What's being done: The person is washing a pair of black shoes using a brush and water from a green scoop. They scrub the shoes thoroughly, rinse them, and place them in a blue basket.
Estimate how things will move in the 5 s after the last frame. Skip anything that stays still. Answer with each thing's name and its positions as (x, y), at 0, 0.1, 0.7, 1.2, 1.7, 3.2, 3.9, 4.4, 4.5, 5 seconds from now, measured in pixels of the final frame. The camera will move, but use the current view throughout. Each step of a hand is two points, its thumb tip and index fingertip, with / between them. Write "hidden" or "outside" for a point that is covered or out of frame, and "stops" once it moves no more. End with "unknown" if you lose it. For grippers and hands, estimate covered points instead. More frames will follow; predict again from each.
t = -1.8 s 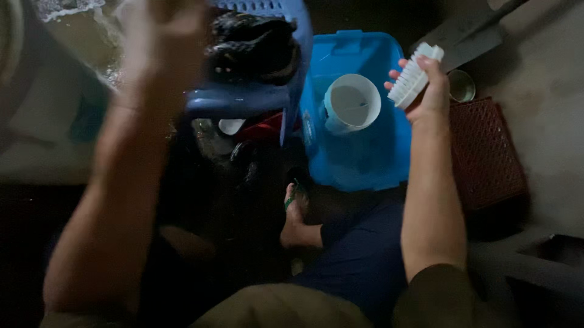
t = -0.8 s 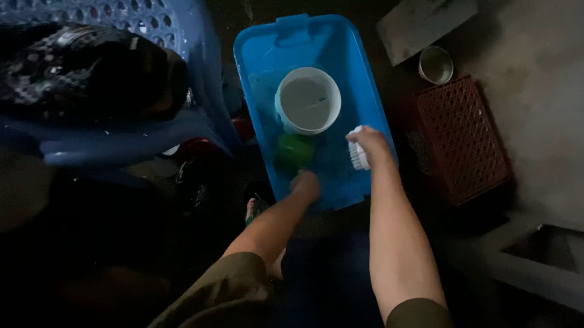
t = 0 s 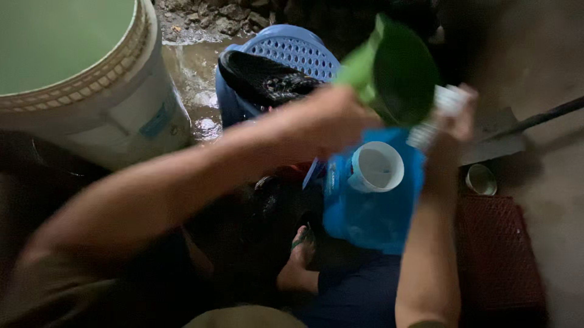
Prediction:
green plastic water scoop: (391, 73) (350, 37) (262, 22) (264, 14) (263, 7) (276, 21) stops
white scrub brush: (436, 117) (390, 81) (333, 77) (306, 64) (294, 75) (305, 77) (326, 80) (361, 46) (365, 56) (361, 70)
black shoe: (272, 80) (272, 80) (272, 80) (272, 80) (272, 80) (301, 109) (306, 107) (310, 99) (310, 101) (305, 96)
left hand: (368, 122)/(354, 130) (332, 83)/(317, 88) (243, 58)/(238, 62) (248, 51)/(240, 56) (257, 29)/(247, 48) (285, 145)/(274, 138) (285, 139)/(280, 131) (287, 135)/(281, 130) stops
right hand: (470, 108)/(481, 99) (395, 81)/(413, 58) (337, 106)/(320, 65) (287, 75)/(298, 53) (280, 95)/(285, 73) (290, 81)/(320, 69) (321, 80)/(332, 74) (351, 58)/(366, 43) (355, 52)/(376, 40) (359, 63)/(382, 50)

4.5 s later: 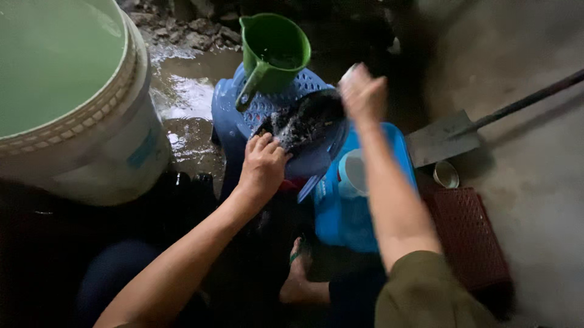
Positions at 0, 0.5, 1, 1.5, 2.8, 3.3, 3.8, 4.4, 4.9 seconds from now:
white scrub brush: (349, 78) (343, 89) (345, 86) (342, 86) (276, 113) (283, 108) (295, 98) (332, 81) (323, 91)
black shoe: (303, 121) (301, 115) (304, 108) (303, 109) (292, 111) (286, 123) (283, 128) (281, 139) (281, 139)
left hand: (289, 157)/(282, 153) (287, 153)/(281, 151) (287, 152)/(282, 151) (287, 152)/(280, 153) (289, 165)/(287, 162) (291, 166)/(290, 162) (291, 169)/(290, 164) (278, 102)/(246, 92) (275, 109)/(265, 95)
right hand: (341, 75)/(357, 64) (341, 83)/(360, 71) (342, 85)/(352, 75) (341, 83)/(353, 75) (272, 126)/(277, 106) (275, 115)/(286, 100) (296, 95)/(306, 87) (323, 89)/(335, 69) (309, 106)/(333, 72)

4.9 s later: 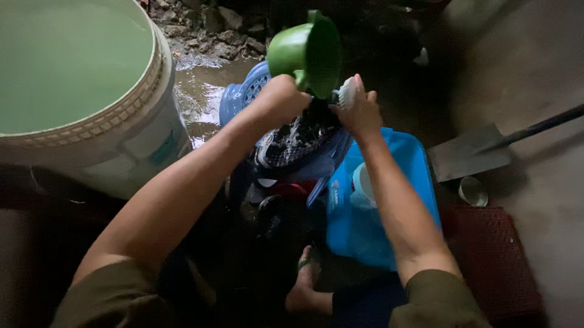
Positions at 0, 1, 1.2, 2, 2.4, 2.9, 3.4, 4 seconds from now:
green plastic water scoop: (307, 55) (293, 52) stops
white scrub brush: (347, 93) (330, 91) (329, 95) (356, 149) (350, 152) (349, 146) (390, 103) (398, 75)
black shoe: (297, 137) (314, 116) (312, 118) (327, 108) (338, 115) (343, 107) (399, 57) (378, 110)
left hand: (298, 108)/(289, 95) (306, 164)/(286, 119) (298, 158)/(281, 130) (337, 137)/(326, 115) (342, 103)/(317, 105) (345, 78)/(337, 92) (397, 4)/(383, 16) (366, 72)/(359, 76)
right hand: (331, 107)/(358, 74) (328, 93)/(334, 77) (325, 95)/(330, 74) (366, 138)/(372, 131) (360, 139)/(361, 132) (363, 132)/(366, 125) (408, 90)/(412, 76) (392, 71)/(412, 45)

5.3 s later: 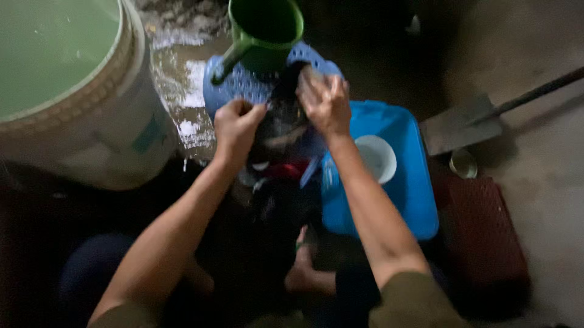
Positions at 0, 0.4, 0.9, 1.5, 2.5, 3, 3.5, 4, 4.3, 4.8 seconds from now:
white scrub brush: (309, 84) (332, 95) (300, 110) (326, 83) (323, 50) (330, 44) (325, 82) (325, 98) (320, 87) (313, 89)
black shoe: (285, 114) (296, 108) (283, 102) (299, 105) (301, 101) (305, 104) (303, 112) stops
left hand: (266, 105)/(263, 112) (290, 113)/(276, 117) (285, 162)/(275, 144) (290, 147)/(295, 143) (293, 154)/(295, 150) stops
right hand: (301, 90)/(302, 68) (329, 81)/(342, 66) (290, 120)/(294, 102) (320, 81)/(327, 67) (315, 56)/(316, 41) (325, 41)/(330, 30) (317, 88)/(323, 73) (324, 87)/(330, 76) (314, 88)/(319, 74) (308, 95)/(314, 78)

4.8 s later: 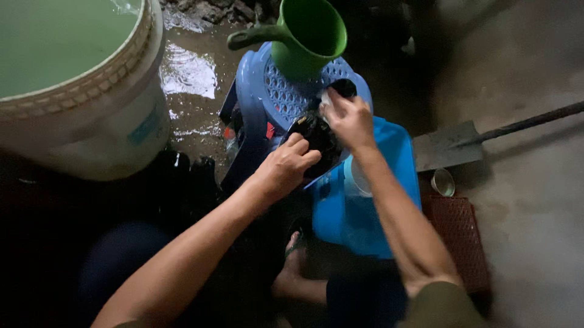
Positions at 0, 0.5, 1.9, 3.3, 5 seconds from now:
white scrub brush: (328, 104) (330, 112) (349, 121) (355, 175) (370, 167)
black shoe: (319, 129) (318, 132) (335, 100) (336, 110) (328, 94)
left hand: (304, 167)/(312, 163) (303, 166)/(314, 161) (331, 156)/(333, 142) (338, 124)/(328, 112) (356, 127)/(345, 120)
right hand: (322, 109)/(329, 93) (328, 114)/(333, 98) (350, 125)/(355, 109) (337, 178)/(361, 167) (341, 173)/(369, 162)

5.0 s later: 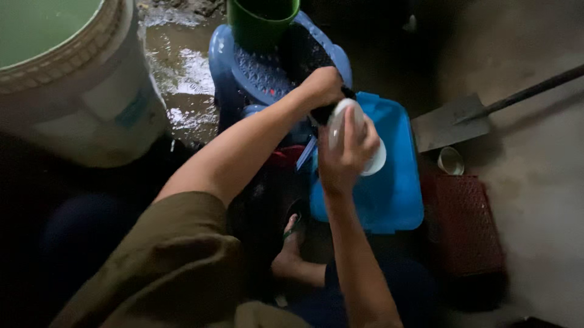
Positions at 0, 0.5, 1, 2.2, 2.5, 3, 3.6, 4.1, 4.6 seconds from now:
green plastic water scoop: (262, 20) (262, 9) outside (378, 130) (402, 158) (347, 179) (360, 202) (400, 109) outside
white scrub brush: (345, 126) (347, 116) (335, 61) (353, 63) (438, 154) (429, 163) (430, 151) (453, 122) (326, 31)
black shoe: (308, 64) (317, 76) stops
right hand: (318, 135)/(342, 120) (340, 124)/(363, 107) (317, 78)/(345, 39) (360, 58)/(366, 41) (457, 160)/(441, 157) (450, 151)/(438, 153) (454, 141)/(441, 140) (455, 122)/(458, 112) (299, 45)/(306, 33)

